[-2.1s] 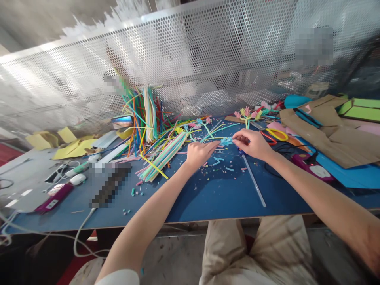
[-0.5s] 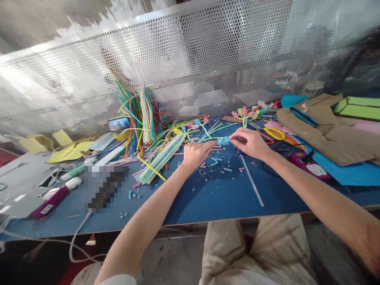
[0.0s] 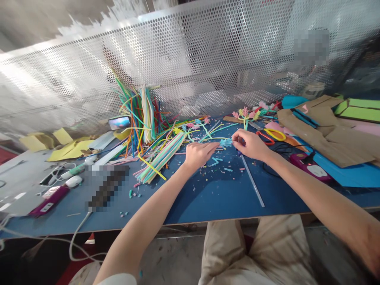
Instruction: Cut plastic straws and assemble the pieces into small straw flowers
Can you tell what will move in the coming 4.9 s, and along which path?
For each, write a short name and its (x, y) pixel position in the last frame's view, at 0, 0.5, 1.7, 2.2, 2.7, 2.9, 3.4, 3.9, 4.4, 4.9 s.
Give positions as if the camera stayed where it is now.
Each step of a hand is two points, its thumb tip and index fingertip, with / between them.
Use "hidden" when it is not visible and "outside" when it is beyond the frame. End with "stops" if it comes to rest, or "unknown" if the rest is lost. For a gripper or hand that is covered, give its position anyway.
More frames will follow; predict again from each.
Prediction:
light blue flower on a wire stem: (226, 143) (226, 144) (221, 135) (219, 132) (225, 138) (226, 138) (226, 139) (225, 142) (224, 142) (222, 139)
left hand: (215, 148)/(219, 145) (215, 147)/(218, 145) (209, 143)/(212, 140) (207, 141)/(211, 136) (211, 145)/(217, 140) (212, 146)/(218, 141) (213, 147)/(219, 142) (219, 149)/(219, 141) (217, 148)/(218, 143) (214, 145)/(214, 141)
right hand: (235, 144)/(236, 143) (237, 145)/(237, 146) (242, 143)/(244, 144) (239, 143)/(241, 144) (235, 140)/(236, 138) (235, 140)/(234, 138) (236, 138)/(235, 137) (233, 142)/(233, 142) stops

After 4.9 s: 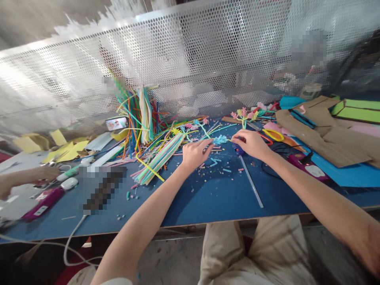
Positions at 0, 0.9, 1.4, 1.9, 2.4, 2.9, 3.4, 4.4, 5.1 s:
light blue flower on a wire stem: (220, 140) (219, 140) (209, 135) (211, 136) (225, 144) (225, 144) (227, 146) (224, 138) (235, 121)
left hand: (213, 146)/(213, 141) (212, 145)/(212, 141) (203, 140)/(204, 136) (205, 140)/(205, 137) (216, 149)/(218, 144) (217, 150)/(219, 142) (219, 151)/(219, 146) (194, 137)/(195, 136) (203, 138)/(206, 138)
right hand: (232, 140)/(233, 142) (234, 137)/(232, 139) (249, 123)/(245, 125) (229, 147)/(227, 131) (226, 150)/(221, 138) (227, 147)/(223, 142) (223, 156)/(217, 136) (233, 139)/(229, 138) (226, 143)/(224, 139)

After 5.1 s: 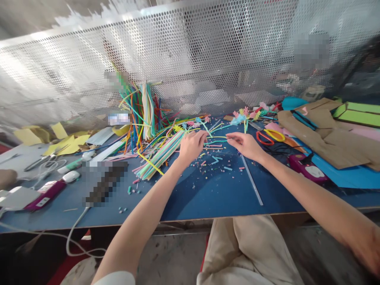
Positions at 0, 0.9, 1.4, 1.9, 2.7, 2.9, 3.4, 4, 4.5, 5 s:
light blue flower on a wire stem: (237, 120) (237, 92) (227, 79) (210, 72) (249, 111) (263, 101) (267, 98) (280, 100) (262, 96) (263, 98)
scissors with orange and yellow handles: (268, 136) (268, 136) (270, 136) (284, 105) (244, 122) (241, 123) (248, 125) (260, 119) stops
left hand: (206, 136)/(209, 136) (206, 135)/(209, 133) (207, 134)/(208, 131) (203, 132)/(203, 130) (220, 145)/(224, 145) (220, 146)/(224, 145) (224, 148)/(227, 149) (223, 146)/(229, 148) (223, 145)/(226, 149) (224, 146)/(226, 151)
right hand: (228, 141)/(226, 138) (247, 120)/(250, 119) (262, 138)/(265, 133) (270, 104)/(287, 104) (229, 134)/(237, 136) (230, 134)/(235, 135) (229, 137)/(237, 135) (235, 130)/(243, 131) (234, 132)/(241, 132) (237, 128)/(245, 129)

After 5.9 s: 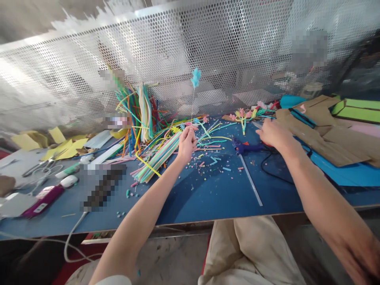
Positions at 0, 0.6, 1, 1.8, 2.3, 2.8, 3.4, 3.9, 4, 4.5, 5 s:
light blue flower on a wire stem: (196, 79) (188, 77) (172, 73) (166, 66) (173, 70) (209, 74) (207, 80) (194, 75) (177, 75) (178, 74) (185, 68)
thin bare metal wire: hidden hidden hidden (219, 114) hidden hidden hidden hidden hidden (259, 85) (232, 108)
left hand: (194, 127)/(197, 131) (189, 126)/(192, 130) (180, 123)/(183, 127) (181, 124)/(185, 126) (185, 124)/(190, 128) (198, 131)/(197, 130) (194, 130)/(193, 131) (189, 128)/(189, 130) (186, 127)/(186, 129) (176, 122)/(181, 126) (198, 130)/(200, 128)

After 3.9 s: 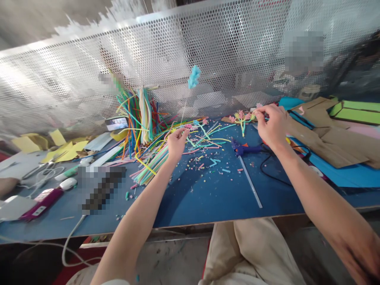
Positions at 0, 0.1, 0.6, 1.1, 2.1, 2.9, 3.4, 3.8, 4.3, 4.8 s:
light blue flower on a wire stem: (194, 78) (177, 78) (178, 78) (184, 72) (176, 96) (210, 95) (235, 97) (255, 101) (241, 118) (239, 124)
thin bare metal wire: hidden hidden (257, 88) (231, 111) (219, 103) (214, 121) (229, 120) (243, 118) hidden hidden
left hand: (189, 130)/(189, 132) (186, 129)/(186, 131) (176, 124)/(181, 128) (197, 132)/(199, 130) (216, 146)/(219, 142) (217, 147)/(217, 144) (224, 153)/(225, 150) (219, 153)/(220, 152) (202, 153)/(204, 153) (199, 155)/(202, 154)
right hand: (259, 113)/(256, 115) (261, 111)/(258, 113) (249, 116)/(250, 119) (228, 136)/(228, 140) (218, 154)/(218, 156) (216, 161)/(217, 162) (226, 137)/(223, 135) (234, 128)/(232, 127) (238, 124)/(238, 120) (247, 114)/(244, 116)

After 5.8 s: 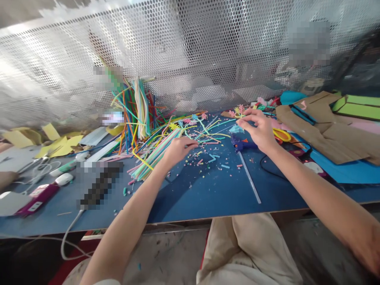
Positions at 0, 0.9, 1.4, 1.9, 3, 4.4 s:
light blue flower on a wire stem: (236, 129) (235, 136) (234, 136) (235, 136) (241, 107) (242, 111)
left hand: (198, 146)/(200, 146) (194, 156)/(196, 154) (192, 154)/(194, 153) (192, 151)/(193, 150) (206, 146)/(204, 147) (207, 152)/(210, 149)
right hand: (240, 122)/(239, 121) (242, 120)/(241, 121) (236, 126)/(235, 127) (244, 118)/(242, 120) (250, 112)/(248, 112) (251, 113)/(251, 104)

